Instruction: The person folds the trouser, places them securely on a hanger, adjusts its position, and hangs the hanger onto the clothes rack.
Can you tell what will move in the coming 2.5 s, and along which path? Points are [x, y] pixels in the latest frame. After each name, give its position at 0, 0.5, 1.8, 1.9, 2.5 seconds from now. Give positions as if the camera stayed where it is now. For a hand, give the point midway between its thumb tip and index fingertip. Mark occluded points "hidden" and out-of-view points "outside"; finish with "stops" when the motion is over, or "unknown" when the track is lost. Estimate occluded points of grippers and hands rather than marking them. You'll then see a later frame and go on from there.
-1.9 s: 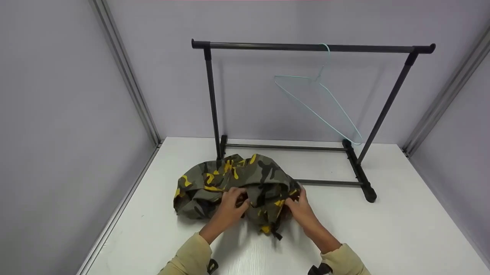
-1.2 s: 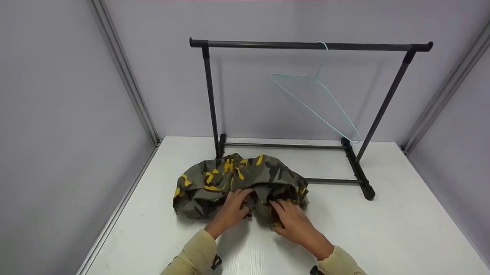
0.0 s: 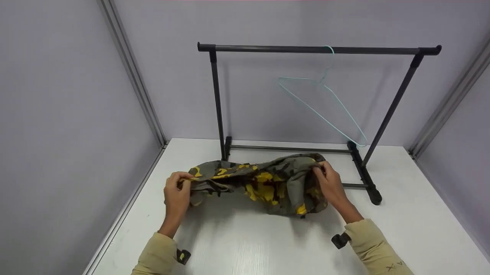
grey and yellow camouflage trousers: [259, 183] [254, 191] stops
left hand: [188, 177] [160, 176] [222, 211] [222, 210] [219, 194]
right hand: [313, 168] [320, 168] [344, 202] [341, 203] [349, 193]

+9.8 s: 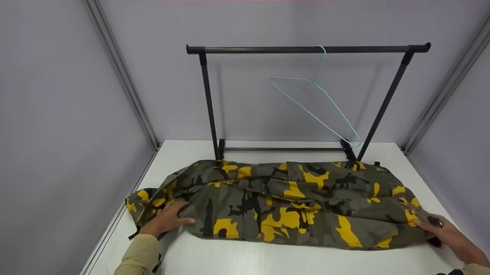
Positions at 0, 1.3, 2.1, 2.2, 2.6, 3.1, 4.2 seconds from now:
left hand: [189, 210] [185, 207] [172, 199] [169, 201] [163, 209] [157, 204] [183, 186]
right hand: [425, 219] [431, 217] [445, 206] [446, 208] [448, 217] [450, 222] [408, 195]

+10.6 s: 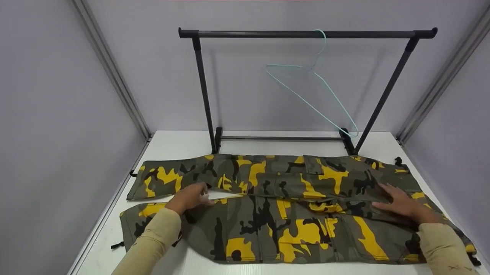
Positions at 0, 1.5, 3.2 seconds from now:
left hand: [207, 197] [164, 217] [120, 202]
right hand: [377, 193] [410, 197] [425, 218]

